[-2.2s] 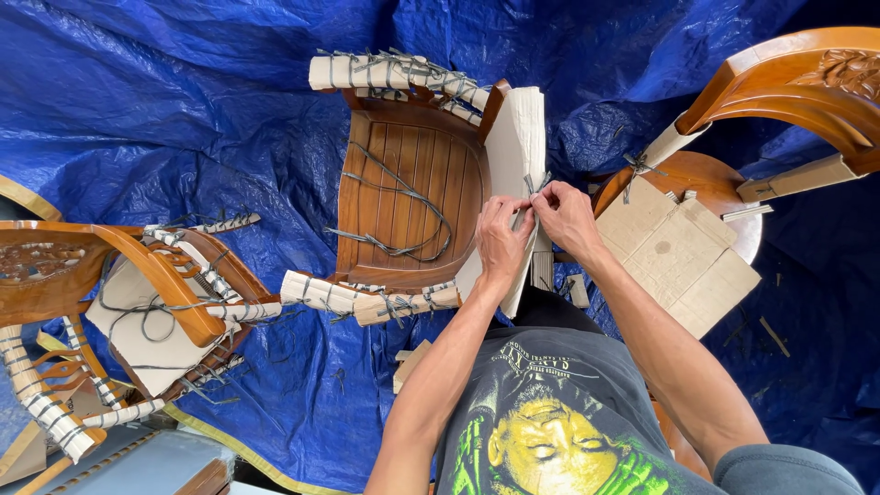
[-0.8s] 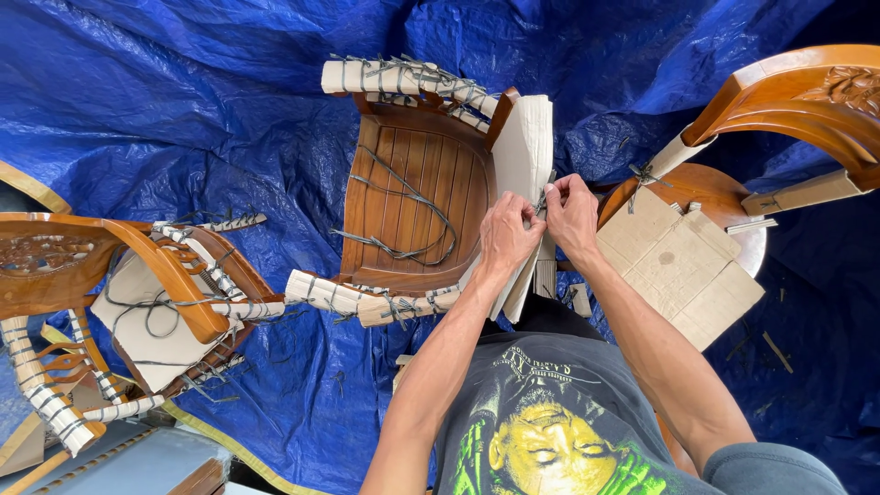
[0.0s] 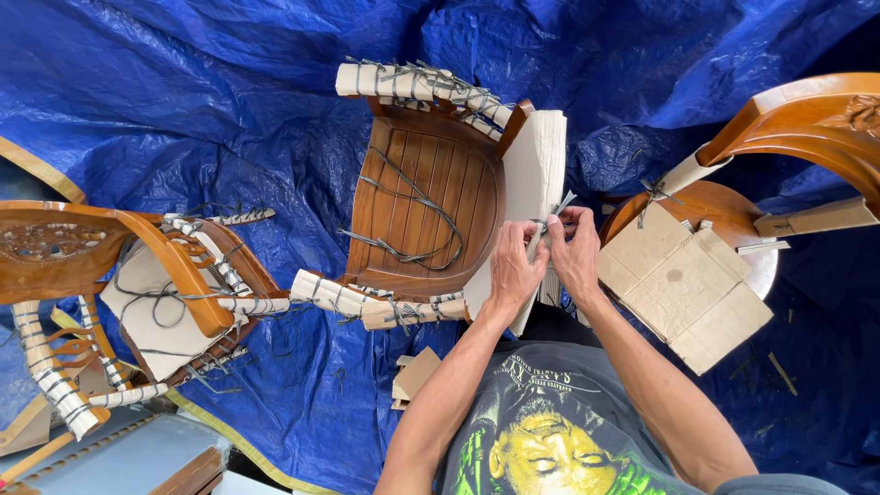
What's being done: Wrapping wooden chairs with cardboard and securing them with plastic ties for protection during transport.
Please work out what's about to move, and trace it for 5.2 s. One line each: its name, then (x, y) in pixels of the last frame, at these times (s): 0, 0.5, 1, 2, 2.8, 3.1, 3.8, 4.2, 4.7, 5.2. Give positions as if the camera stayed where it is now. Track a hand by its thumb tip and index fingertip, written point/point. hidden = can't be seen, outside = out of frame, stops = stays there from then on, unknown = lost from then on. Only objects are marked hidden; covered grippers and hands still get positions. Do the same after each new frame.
grey plastic tie: (428, 201) (428, 201) (428, 201) (437, 207) (463, 163) (508, 216) (504, 201) (503, 197) (501, 201) (493, 181)
left hand: (543, 244)/(533, 230) (517, 243)/(506, 233) (479, 259)/(472, 250) (478, 257)/(472, 253) (473, 236)/(483, 233) (483, 212)/(493, 203) (486, 193)/(491, 182) (503, 206)/(508, 187) (500, 219)/(511, 210) (490, 186)/(477, 193)
right hand: (551, 218)/(562, 215) (554, 216)/(565, 215) (574, 306)/(581, 299) (575, 344)/(567, 341) (572, 226)/(573, 226) (609, 267)/(610, 266) (625, 234)/(623, 238) (612, 215)/(611, 220) (538, 141)/(538, 149) (519, 129)/(519, 134)

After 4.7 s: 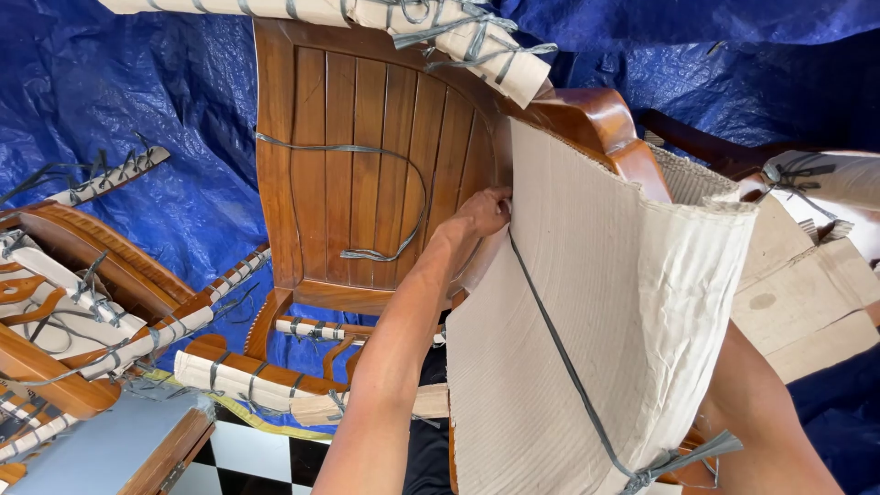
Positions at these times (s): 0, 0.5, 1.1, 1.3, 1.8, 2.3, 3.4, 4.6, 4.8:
grey plastic tie: (506, 206) (494, 188) (508, 262) (517, 304) (735, 412) (787, 370) (682, 341) (678, 300) (675, 326)
left hand: (501, 214)/(518, 193) (487, 188)/(464, 194) (414, 295)/(395, 290) (451, 379)/(438, 366) outside outside (670, 371)/(623, 351) (584, 330)/(621, 334) (598, 360)/(632, 370)
right hand: (597, 136)/(591, 139) (564, 137)/(559, 136) (832, 327)/(827, 302) (834, 357)/(793, 336) (816, 470)/(790, 444) (713, 411)/(701, 392) (743, 480)/(732, 476) (786, 389)/(740, 380) (791, 431)/(736, 401)

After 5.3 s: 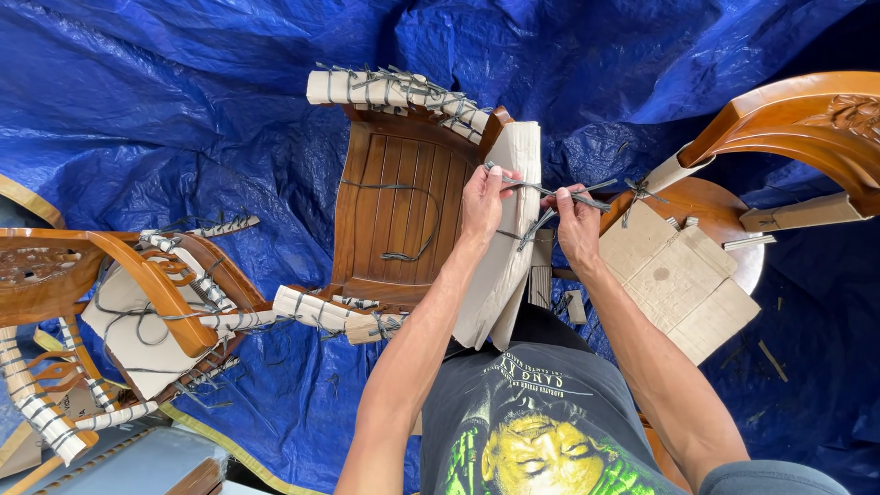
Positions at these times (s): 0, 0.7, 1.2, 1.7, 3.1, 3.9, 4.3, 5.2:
grey plastic tie: (536, 188) (540, 192) (533, 190) (518, 175) (533, 187) (533, 193) (525, 189) (525, 189)
left hand: (495, 166)/(510, 177) (485, 178)/(497, 185) (488, 180)/(499, 190) (510, 184)/(517, 191) (524, 181)/(529, 173) (524, 183)/(518, 179) (487, 211)/(484, 193) (430, 315)/(423, 299)
right hand: (563, 188)/(556, 199) (555, 208)/(537, 204) (545, 186)/(544, 187) (530, 181)/(528, 177) (538, 193)/(542, 180) (541, 194)/(550, 191) (663, 263)/(674, 255) unknown

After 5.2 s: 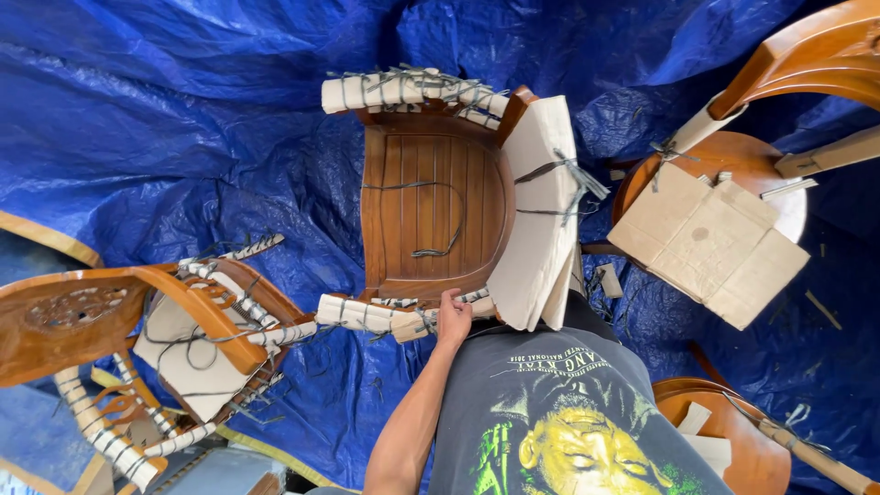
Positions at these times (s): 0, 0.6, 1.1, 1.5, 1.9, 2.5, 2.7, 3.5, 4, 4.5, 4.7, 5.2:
grey plastic tie: (452, 188) (452, 188) (452, 188) (452, 188) (449, 170) (470, 191) (473, 192) (537, 96) (617, 106) (561, 124) (540, 131) (488, 147)
left hand: (468, 302)/(458, 288) (446, 302)/(437, 288) (470, 250)/(464, 237) (477, 236)/(462, 224) (458, 224)/(466, 223) (485, 234)/(469, 231) (510, 210)/(493, 202) (589, 168)/(601, 132) (482, 162)/(484, 158) (506, 183)/(505, 166) (501, 181)/(500, 170) (474, 150)/(466, 149)

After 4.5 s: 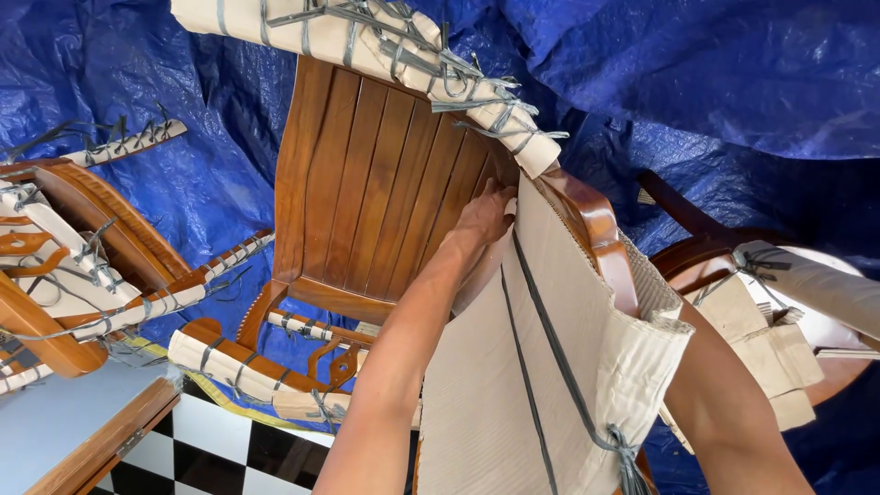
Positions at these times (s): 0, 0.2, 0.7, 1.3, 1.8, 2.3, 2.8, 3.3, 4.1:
grey plastic tie: (630, 199) (593, 197) (502, 193) (522, 281) (727, 429) (696, 409) (670, 393) (648, 369) (652, 333)
left hand: (510, 221)/(517, 189) (504, 216)/(508, 193) (479, 185)/(466, 175) (461, 306)/(448, 300) (631, 478)/(612, 468) outside (633, 378)/(637, 364) (658, 336)/(624, 339) (548, 252)/(565, 272)
right hand: (586, 212)/(582, 205) (575, 208)/(572, 199) (629, 249)/(622, 233) (738, 331)/(719, 319) (714, 420)/(699, 391) (664, 430)/(664, 410) (681, 437)/(652, 409) (677, 438)/(708, 454) (747, 389)/(727, 395)

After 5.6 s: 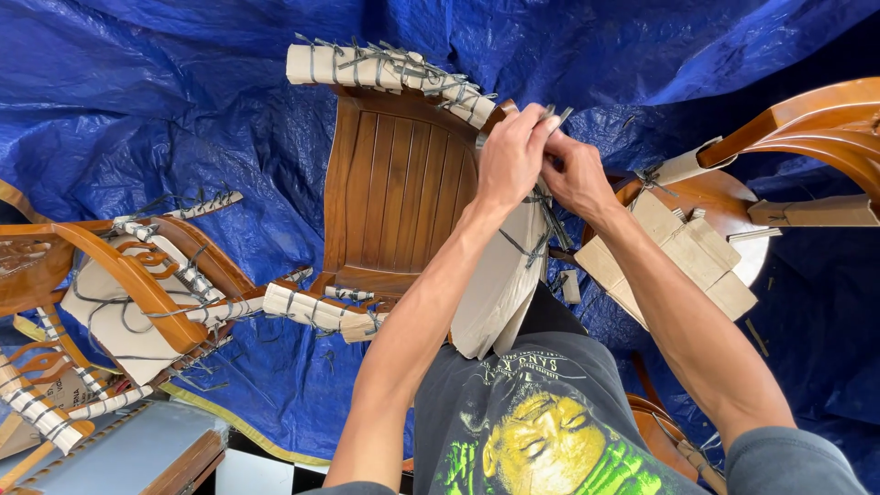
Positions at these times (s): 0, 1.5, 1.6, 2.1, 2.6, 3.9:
grey plastic tie: (553, 121) (540, 150) (540, 150) (544, 152) (543, 146) (511, 160)
left hand: (549, 118)/(544, 122) (536, 157)/(533, 151) (532, 153)/(525, 126) (549, 167)/(539, 160) (542, 166)/(538, 167) (377, 333)/(372, 324)
right hand: (539, 157)/(541, 153) (547, 154)/(548, 150) (548, 155)/(550, 152) (549, 153)/(545, 162) (541, 143)/(544, 150) (532, 327)/(528, 329)

